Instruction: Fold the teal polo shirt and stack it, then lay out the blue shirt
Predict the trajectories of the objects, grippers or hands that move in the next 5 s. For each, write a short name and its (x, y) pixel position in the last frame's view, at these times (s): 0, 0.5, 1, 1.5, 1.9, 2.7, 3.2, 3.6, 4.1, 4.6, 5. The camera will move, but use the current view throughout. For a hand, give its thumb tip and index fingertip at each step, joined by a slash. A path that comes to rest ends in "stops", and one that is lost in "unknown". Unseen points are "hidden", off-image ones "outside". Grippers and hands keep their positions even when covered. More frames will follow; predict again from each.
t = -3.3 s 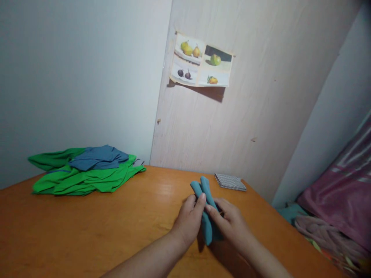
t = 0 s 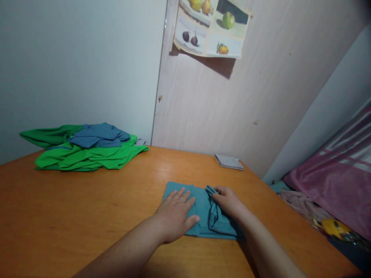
right hand: (212, 195)/(210, 197) (210, 192)/(208, 196) (205, 196)/(203, 189) (205, 193)/(204, 188) (200, 206)/(204, 195) (176, 201)/(183, 186) (184, 197)/(187, 187) (211, 187)/(210, 183) (231, 213)/(236, 222) (231, 209)/(239, 226) (227, 211)/(230, 217)

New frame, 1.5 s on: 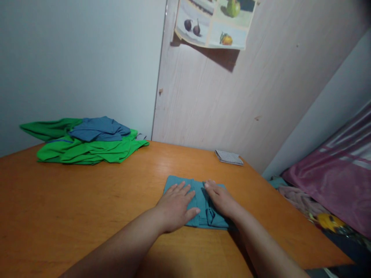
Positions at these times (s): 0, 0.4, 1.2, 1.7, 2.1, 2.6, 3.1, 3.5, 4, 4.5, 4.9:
teal polo shirt: (199, 202) (200, 202) (199, 203) (197, 202) (198, 204) (201, 203) (202, 203) (203, 203) (201, 200) (179, 194) (180, 196)
left hand: (200, 210)/(196, 193) (200, 211)/(196, 194) (164, 162)/(169, 169) (176, 175)/(178, 178) (186, 187)/(184, 186) (194, 204)/(195, 199) (195, 204)/(194, 200) (195, 204)/(194, 200) (198, 192)/(199, 189) (169, 166)/(172, 169) (174, 170)/(173, 168)
right hand: (205, 186)/(203, 183) (200, 199)/(204, 189) (176, 194)/(184, 180) (184, 191)/(187, 181) (211, 181)/(210, 178) (230, 206)/(234, 214) (230, 202)/(237, 219) (226, 204)/(229, 209) (215, 196)/(217, 189) (179, 214)/(170, 205) (182, 222)/(171, 206)

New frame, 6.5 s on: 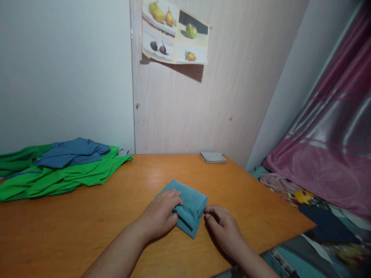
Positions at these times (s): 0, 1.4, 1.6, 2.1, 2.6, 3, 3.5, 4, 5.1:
left hand: (172, 215)/(183, 208) (169, 218)/(180, 214) (171, 220)/(180, 216) (176, 204)/(173, 209) (191, 196)/(191, 188) (192, 198)/(187, 187) (178, 192)/(175, 199) (167, 190)/(167, 196) (171, 202)/(169, 204)
right hand: (209, 216)/(204, 216) (203, 197)/(200, 201) (208, 195)/(202, 195) (182, 219)/(189, 196) (183, 220)/(188, 197) (182, 225)/(187, 199) (198, 212)/(197, 192) (179, 202)/(182, 189) (198, 206)/(193, 193)

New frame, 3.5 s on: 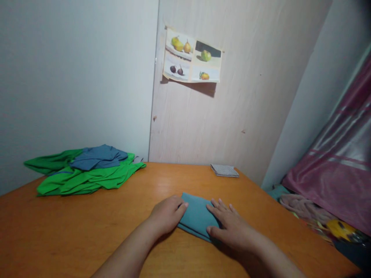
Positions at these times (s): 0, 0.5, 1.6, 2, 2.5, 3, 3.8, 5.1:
teal polo shirt: (198, 216) (195, 214) (196, 216) (200, 216) (201, 218) (198, 221) (198, 219) (205, 221)
left hand: (188, 204)/(185, 211) (177, 200)/(177, 207) (180, 213)/(178, 215) (185, 203)/(182, 204) (183, 213)/(186, 195) (183, 207)/(187, 200) (181, 200)/(185, 200) (195, 209)/(198, 200)
right hand: (208, 229)/(207, 206) (188, 215)/(192, 201) (208, 222)/(203, 207) (200, 239)/(197, 214) (213, 241)/(203, 224) (197, 217)/(200, 201) (196, 220)/(200, 202) (225, 209)/(222, 204)

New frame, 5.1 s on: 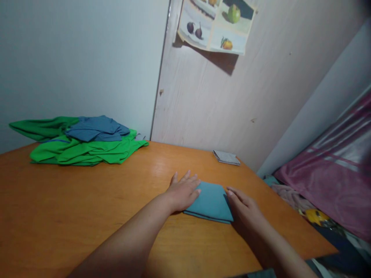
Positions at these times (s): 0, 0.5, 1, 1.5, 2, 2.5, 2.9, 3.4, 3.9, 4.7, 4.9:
teal polo shirt: (209, 202) (207, 201) (205, 200) (203, 199) (204, 199) (204, 199) (208, 202) (209, 200) (209, 197) (217, 190) (218, 190)
left hand: (200, 191)/(202, 183) (207, 203)/(207, 187) (207, 203)/(205, 189) (182, 170)/(184, 167) (185, 176)/(186, 173) (190, 181)/(191, 175) (204, 194)/(208, 187) (207, 209)/(207, 206) (200, 210)/(203, 209) (198, 172)/(198, 179) (187, 169)/(189, 173)
right hand: (230, 193)/(225, 188) (220, 191)/(218, 180) (208, 200)/(211, 187) (195, 189)/(199, 176) (187, 199)/(191, 183) (188, 198)/(191, 183) (213, 191)/(213, 180) (231, 189)/(225, 187) (237, 212)/(230, 215) (222, 193)/(219, 189) (227, 194)/(223, 188)

